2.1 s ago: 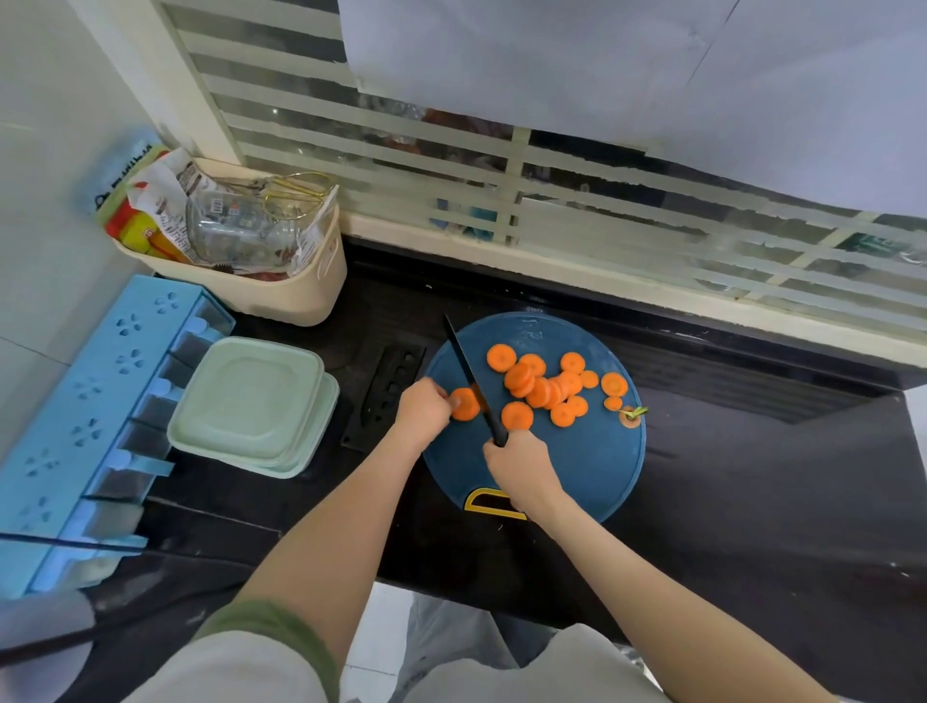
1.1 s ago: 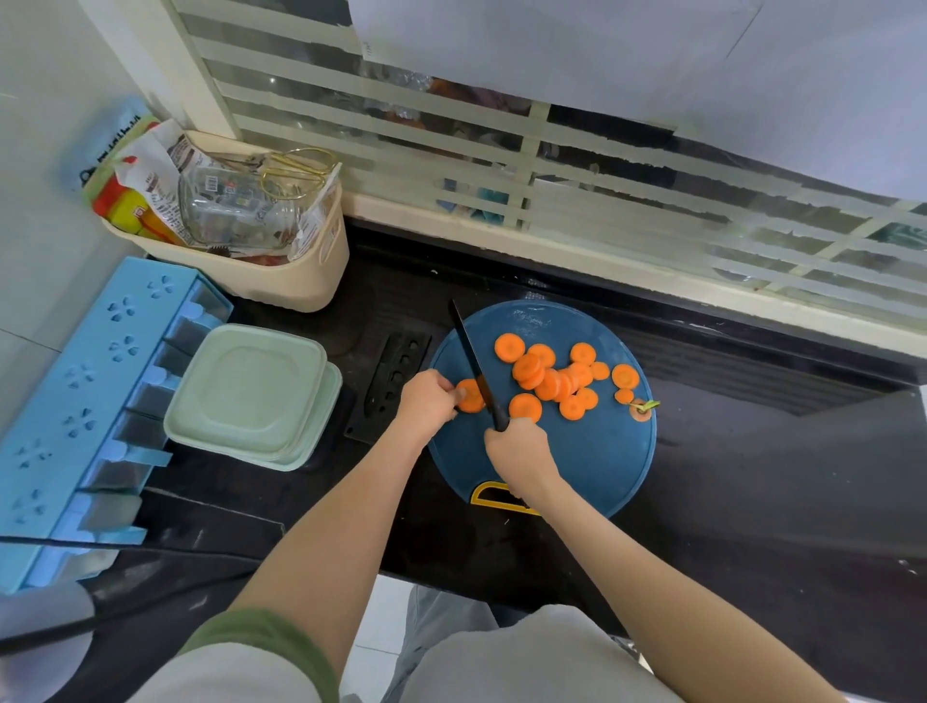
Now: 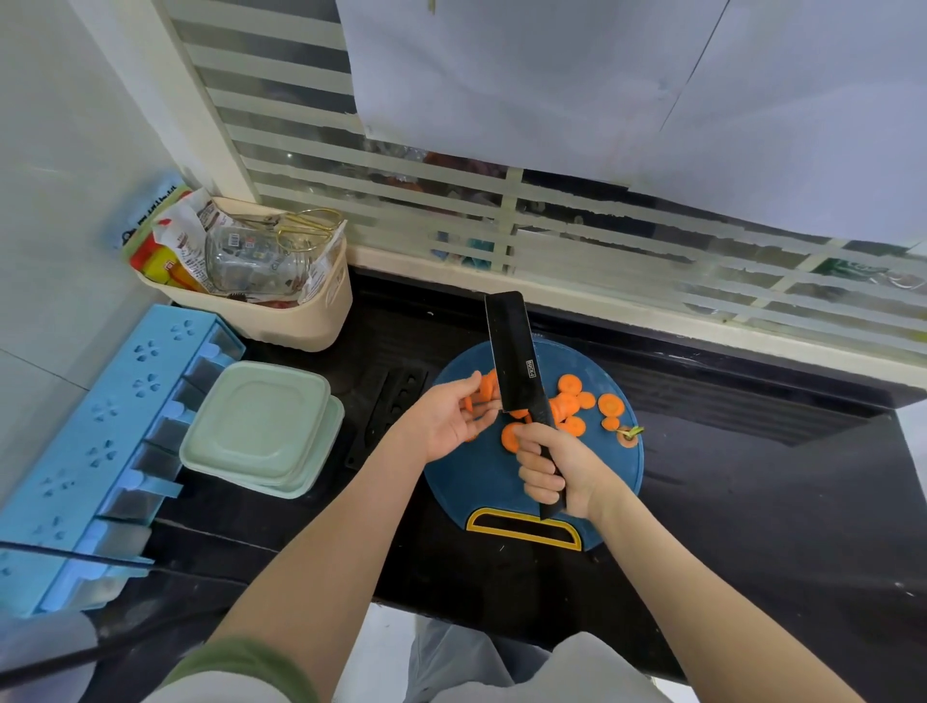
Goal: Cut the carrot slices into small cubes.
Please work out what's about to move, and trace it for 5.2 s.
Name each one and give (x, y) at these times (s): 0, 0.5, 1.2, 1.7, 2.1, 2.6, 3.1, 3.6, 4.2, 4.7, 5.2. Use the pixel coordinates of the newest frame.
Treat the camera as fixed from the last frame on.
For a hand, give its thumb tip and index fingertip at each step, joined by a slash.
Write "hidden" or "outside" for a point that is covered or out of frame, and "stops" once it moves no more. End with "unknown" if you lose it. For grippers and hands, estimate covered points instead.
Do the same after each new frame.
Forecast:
black kitchen knife: (519, 370) (526, 370) (506, 368) (495, 392) (506, 397) (506, 388) (499, 385) (493, 396) (493, 406) (478, 437) (478, 438)
thick orange carrot slice: (464, 428) (464, 428) (464, 428) (464, 428) (464, 428) (464, 428) (464, 428) (467, 425) (473, 438) stops
small orange carrot sliver: (484, 388) (457, 397) (468, 397) (468, 397) (472, 401) (477, 395) (469, 391) stops
left hand: (482, 376)/(500, 384) (457, 370)/(463, 376) (447, 375)/(458, 376) (445, 395)/(448, 383) (454, 394)/(466, 390) (477, 387)/(469, 386) (451, 374)/(454, 380) (462, 406)/(452, 409) (469, 430)/(464, 420) (461, 444)/(452, 448) (449, 446)/(456, 446)
right hand: (511, 430)/(537, 454) (523, 432)/(541, 445) (520, 423)/(530, 434) (510, 440)/(518, 457) (521, 450)/(527, 467) (518, 437)/(525, 457) (512, 432)/(518, 454) (508, 447)/(514, 465) (510, 461)/(516, 476) (503, 490)/(506, 505) (505, 496)/(511, 509)

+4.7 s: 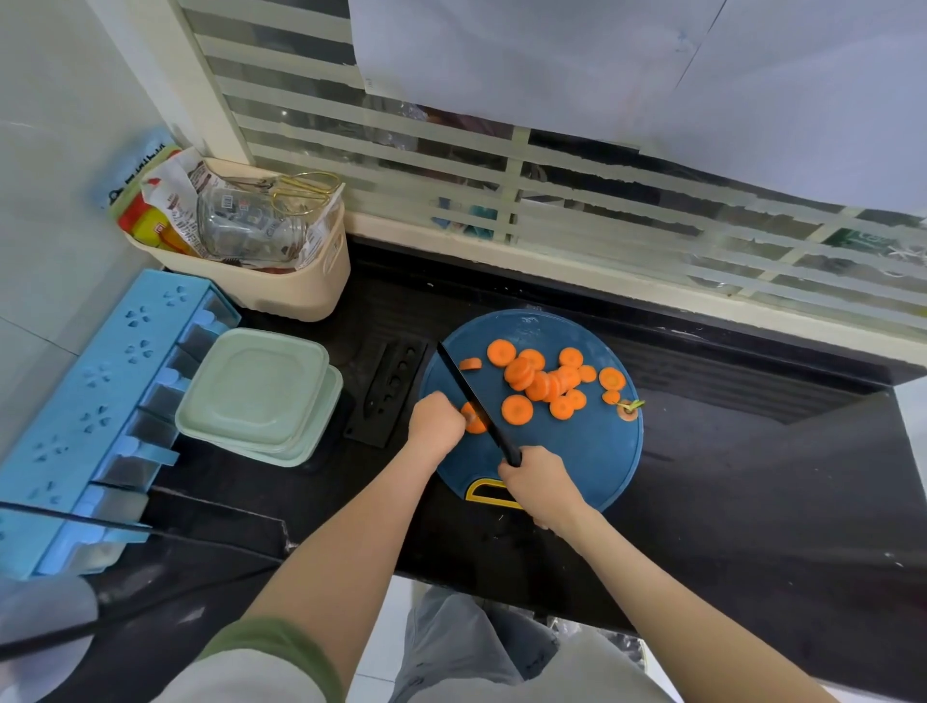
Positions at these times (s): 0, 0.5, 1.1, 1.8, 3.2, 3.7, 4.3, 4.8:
black kitchen knife: (479, 409) (479, 410) (472, 399) (472, 413) (462, 406) (460, 406) (471, 387) (486, 362)
left hand: (462, 417)/(452, 421) (450, 419)/(457, 419) (461, 421)/(457, 432) (453, 423)/(457, 427) (450, 435)/(454, 431) (445, 431)/(452, 430) (430, 407)/(440, 411) (477, 371)/(490, 386)
right hand: (504, 462)/(507, 476) (505, 468)/(512, 481) (499, 455)/(503, 467) (498, 462)/(499, 448) (487, 461)/(491, 475) (486, 459)/(488, 445) (495, 457)/(509, 461) (492, 436)/(519, 453)

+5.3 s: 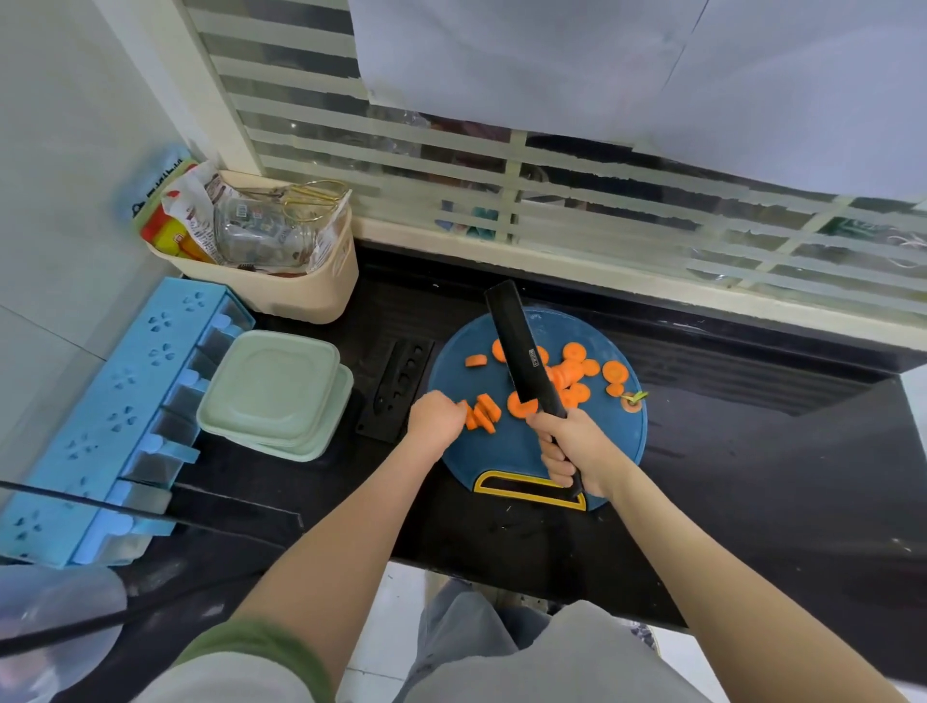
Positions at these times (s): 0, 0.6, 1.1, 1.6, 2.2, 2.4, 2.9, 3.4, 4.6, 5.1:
black kitchen knife: (524, 359) (522, 390) (504, 389) (502, 400) (515, 394) (513, 392) (502, 403) (489, 399) stops
left hand: (462, 399)/(459, 417) (497, 412)/(485, 379) (493, 426)/(469, 393) (483, 428)/(480, 393) (495, 387)/(484, 387) (479, 387)/(478, 385) (450, 413)/(468, 389) (457, 415)/(461, 395) (487, 428)/(469, 390) (477, 421)/(468, 390)
right hand: (528, 421)/(550, 441) (545, 442)/(550, 461) (529, 443)/(538, 459) (528, 452)/(535, 468) (537, 445)/(544, 461) (534, 443)/(541, 461) (528, 451)/(535, 469) (513, 449)/(519, 466) stops

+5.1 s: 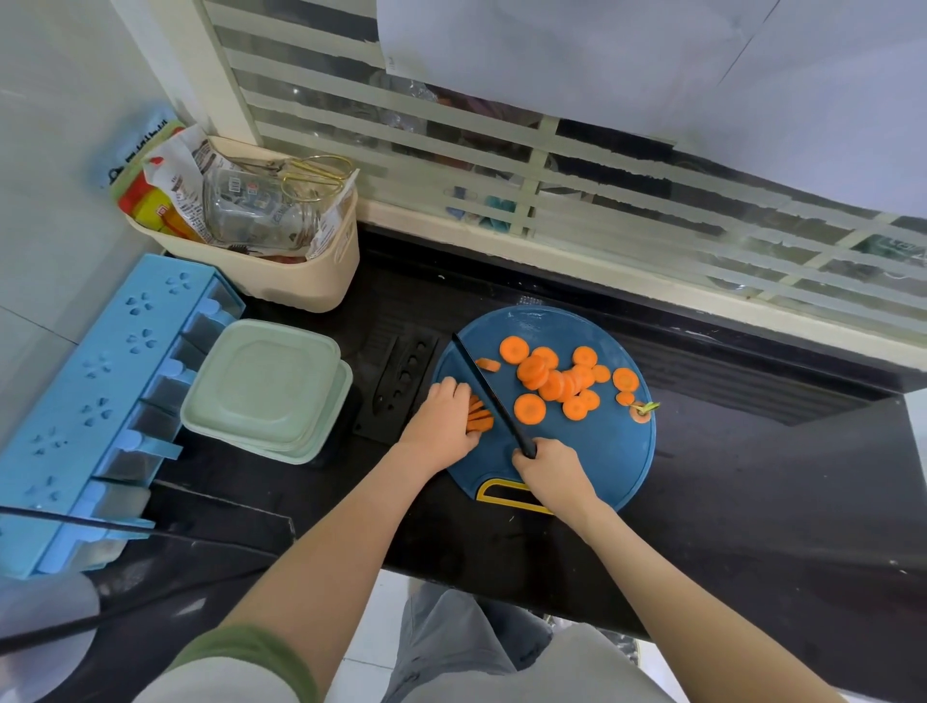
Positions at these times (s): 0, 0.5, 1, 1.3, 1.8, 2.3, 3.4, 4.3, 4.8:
black kitchen knife: (494, 399) (504, 388) (506, 380) (495, 393) (494, 400) (484, 385) (487, 400) (491, 388) (481, 399)
right hand: (518, 451)/(526, 470) (530, 440)/(536, 460) (528, 435)/(531, 457) (516, 452)/(517, 470) (513, 460)/(514, 468) (504, 443)/(500, 419) (506, 459)/(508, 451) (509, 450)/(514, 461) (503, 462)/(505, 472)

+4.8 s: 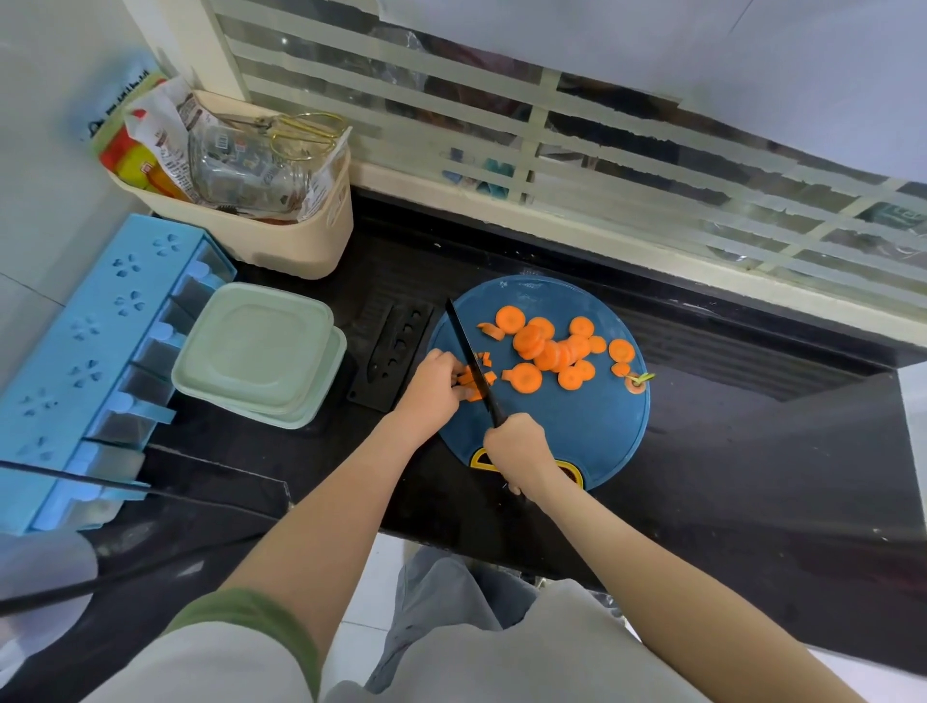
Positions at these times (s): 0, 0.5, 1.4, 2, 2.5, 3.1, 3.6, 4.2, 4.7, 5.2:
black kitchen knife: (475, 368) (469, 359) (472, 366) (468, 369) (471, 350) (467, 366) (463, 371) (477, 356) (500, 344) (532, 347)
left hand: (468, 389)/(461, 374) (470, 392)/(461, 377) (454, 383)/(446, 394) (471, 387)/(456, 399) (467, 388)/(456, 404) (464, 387)/(456, 395) (464, 386)/(455, 393) (458, 384)/(454, 394) (444, 316)/(495, 337) (469, 347)/(479, 356)
right hand: (496, 432)/(498, 440) (490, 421)/(496, 428) (495, 426)/(500, 440) (491, 428)/(500, 431) (500, 410)/(506, 422) (495, 427)/(499, 439) (489, 430)/(496, 435) (504, 419)/(518, 423) (509, 412)/(537, 425) (533, 415)/(558, 434)

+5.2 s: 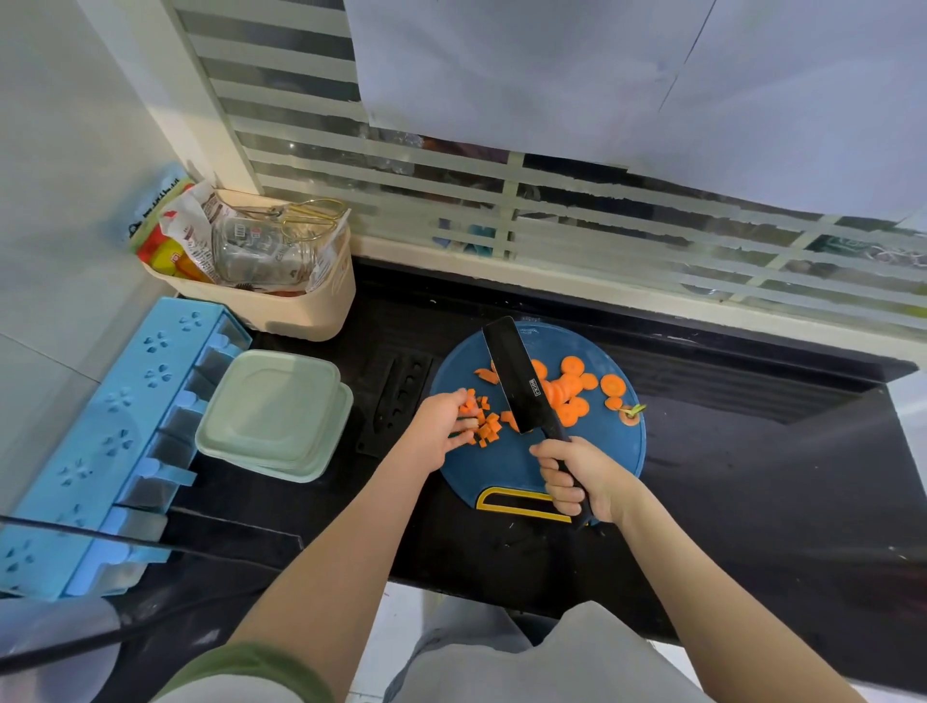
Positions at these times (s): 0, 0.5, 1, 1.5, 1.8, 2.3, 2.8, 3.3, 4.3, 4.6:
black kitchen knife: (524, 387) (507, 392) (506, 385) (535, 376) (540, 376) (552, 378) (578, 372) (569, 380) (553, 371) (550, 367)
left hand: (467, 392)/(478, 400) (442, 361)/(495, 384) (437, 364)/(513, 384) (455, 373)/(466, 386) (501, 422)/(495, 393) (490, 416)/(498, 405) (546, 448)/(552, 436) (534, 434)/(536, 418) (500, 391)/(508, 378) (500, 396)/(499, 380)
right hand: (531, 452)/(556, 468) (516, 457)/(544, 473) (516, 447)/(544, 464) (538, 432)/(564, 453) (544, 435)/(569, 455) (553, 440)/(575, 462) (575, 431)/(588, 454) (569, 440)/(580, 459) (555, 429)/(564, 448) (552, 425)/(561, 444)

